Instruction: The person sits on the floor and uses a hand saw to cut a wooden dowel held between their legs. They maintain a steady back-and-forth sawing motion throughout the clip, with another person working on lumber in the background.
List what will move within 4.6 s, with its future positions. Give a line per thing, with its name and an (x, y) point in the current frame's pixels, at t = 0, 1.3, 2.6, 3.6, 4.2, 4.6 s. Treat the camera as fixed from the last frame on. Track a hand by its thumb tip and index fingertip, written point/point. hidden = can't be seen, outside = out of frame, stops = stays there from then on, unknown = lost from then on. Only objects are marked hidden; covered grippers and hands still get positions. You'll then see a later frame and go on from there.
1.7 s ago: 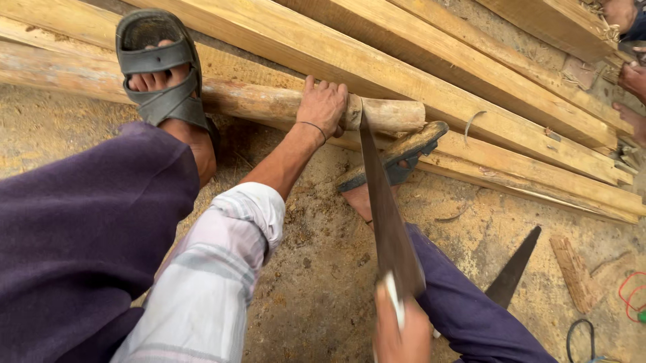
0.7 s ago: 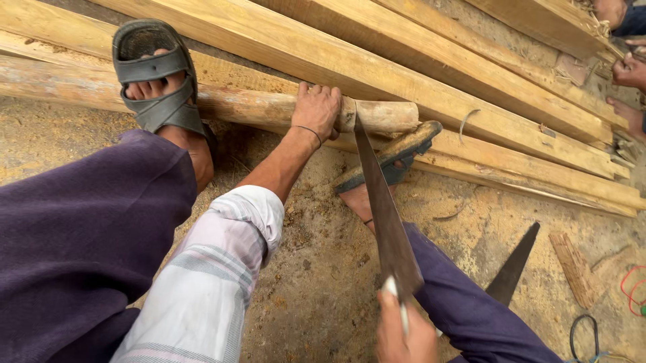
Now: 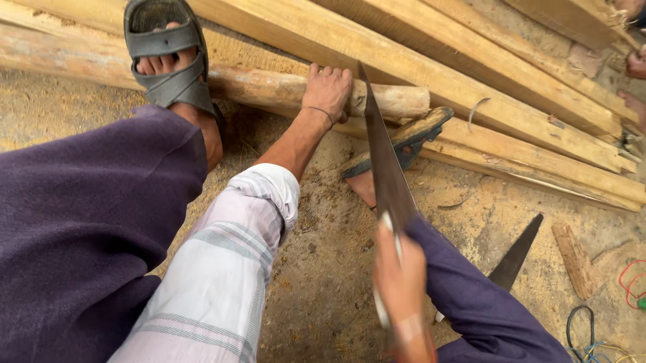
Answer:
hand saw with white handle: (389, 187) (380, 148) (378, 141) (381, 243) (381, 156) (389, 182)
right hand: (384, 225)/(379, 255) (371, 187)/(371, 219) (365, 185)/(367, 216) (375, 299)/(366, 305) (375, 210)/(372, 240) (381, 235)/(377, 257)

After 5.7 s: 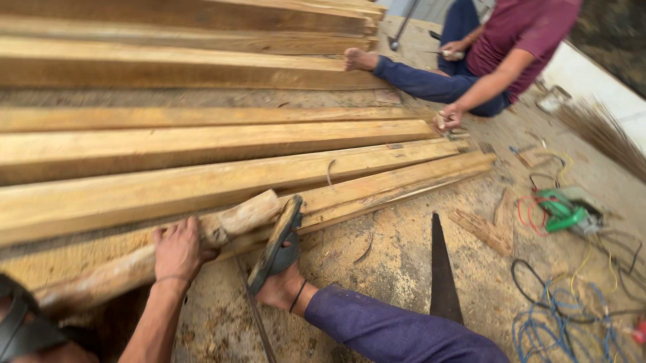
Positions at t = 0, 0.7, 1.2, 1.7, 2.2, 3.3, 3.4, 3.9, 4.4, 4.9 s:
hand saw with white handle: (256, 318) (232, 299) (236, 301) (240, 304) (249, 317) (254, 320) (253, 321) (254, 325) (254, 327) (252, 320)
left hand: (216, 255)/(196, 226) (204, 258)/(178, 223) (206, 258)/(179, 223) (210, 257)/(183, 225) (212, 255)/(187, 222) stops
right hand: (287, 229)/(263, 247) (281, 231)/(246, 244) (284, 230)/(246, 246) (287, 229)/(243, 248) (281, 227)/(262, 246) (285, 232)/(262, 256) (287, 233)/(263, 256) (286, 231)/(261, 252) (289, 229)/(254, 247) (289, 234)/(251, 253)

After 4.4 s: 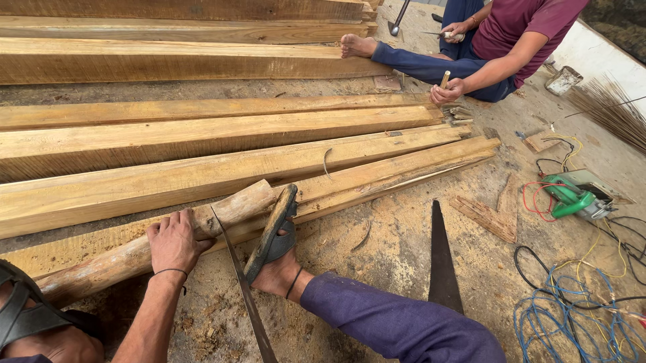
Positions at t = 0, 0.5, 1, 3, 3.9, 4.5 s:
hand saw with white handle: (253, 315) (252, 308) (235, 258) (279, 316) (306, 282) (308, 286)
round wooden dowel: (103, 269) (103, 270) (112, 265) (84, 277) (104, 267) (110, 266)
left hand: (214, 245)/(187, 216) (213, 245)/(188, 215) (213, 243)/(188, 213) (217, 239)/(193, 210) (222, 235)/(200, 208) (226, 237)/(206, 209)
right hand: (286, 218)/(252, 237) (286, 223)/(249, 243) (281, 217)/(249, 232) (268, 327)/(275, 333) (332, 343)/(328, 321) (332, 336)/(331, 325)

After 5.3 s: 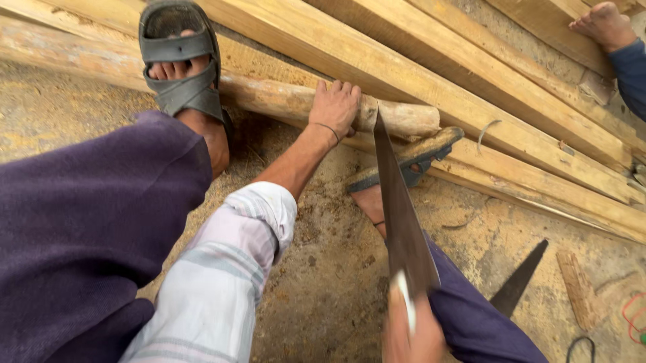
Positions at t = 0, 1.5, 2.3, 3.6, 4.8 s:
hand saw with white handle: (402, 227) (366, 214) (393, 230) (394, 186) (386, 202)
left hand: (349, 134)/(350, 96) (340, 127)/(344, 99) (335, 114)/(342, 96) (342, 106)/(344, 95) (341, 108)/(345, 87)
right hand: (401, 273)/(395, 281) (353, 263)/(348, 270) (386, 285)/(384, 270) (393, 237)/(389, 223) (377, 256)/(386, 241)

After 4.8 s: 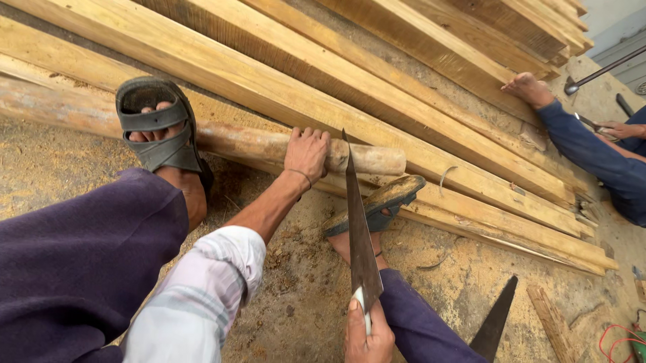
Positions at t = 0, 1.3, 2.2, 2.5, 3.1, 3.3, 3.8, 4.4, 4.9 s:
hand saw with white handle: (361, 247) (370, 241) (387, 286) (359, 182) (361, 213) (384, 299) (374, 275) (377, 286) (367, 252)
left hand: (316, 160)/(319, 141) (315, 151)/(326, 135) (318, 150)/(327, 134) (318, 154)/(326, 135) (319, 146)/(327, 134) (321, 147)/(327, 133) (317, 151)/(326, 139) stops
right hand: (356, 303)/(364, 286) (366, 283)/(361, 273) (392, 334)/(385, 341) (354, 221)/(353, 227) (356, 249)/(357, 253) (379, 339)/(374, 346) (365, 318)/(360, 321) (368, 314)/(358, 330) (357, 300)/(353, 304)

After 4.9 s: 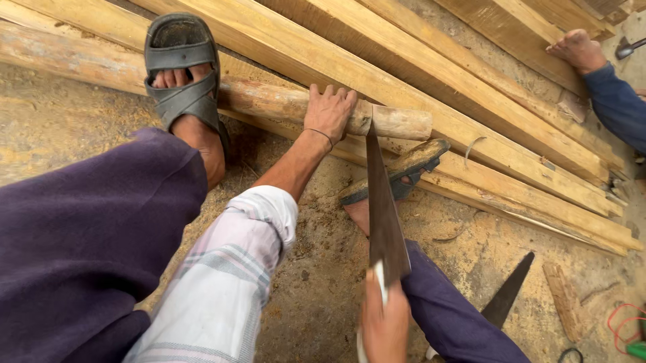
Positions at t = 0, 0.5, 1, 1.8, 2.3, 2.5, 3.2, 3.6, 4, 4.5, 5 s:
hand saw with white handle: (385, 222) (383, 193) (403, 231) (385, 167) (388, 201) (379, 182) (383, 216) (382, 161) (385, 250) (382, 255) (379, 229)
left hand: (336, 112)/(343, 100) (341, 116)/(350, 95) (335, 117)/(344, 102) (338, 116)/(346, 99) (334, 117)/(343, 101) (332, 124)/(340, 102) (334, 120)/(344, 99) stops
right hand: (372, 268)/(367, 271) (368, 233)/(368, 255) (406, 304)/(406, 286) (375, 204)/(373, 209) (382, 246)/(377, 249) (372, 224)/(369, 232) (373, 262)/(366, 267) (371, 191)/(371, 200) (381, 314)/(389, 295) (373, 319)/(381, 304) (369, 274)/(368, 269)

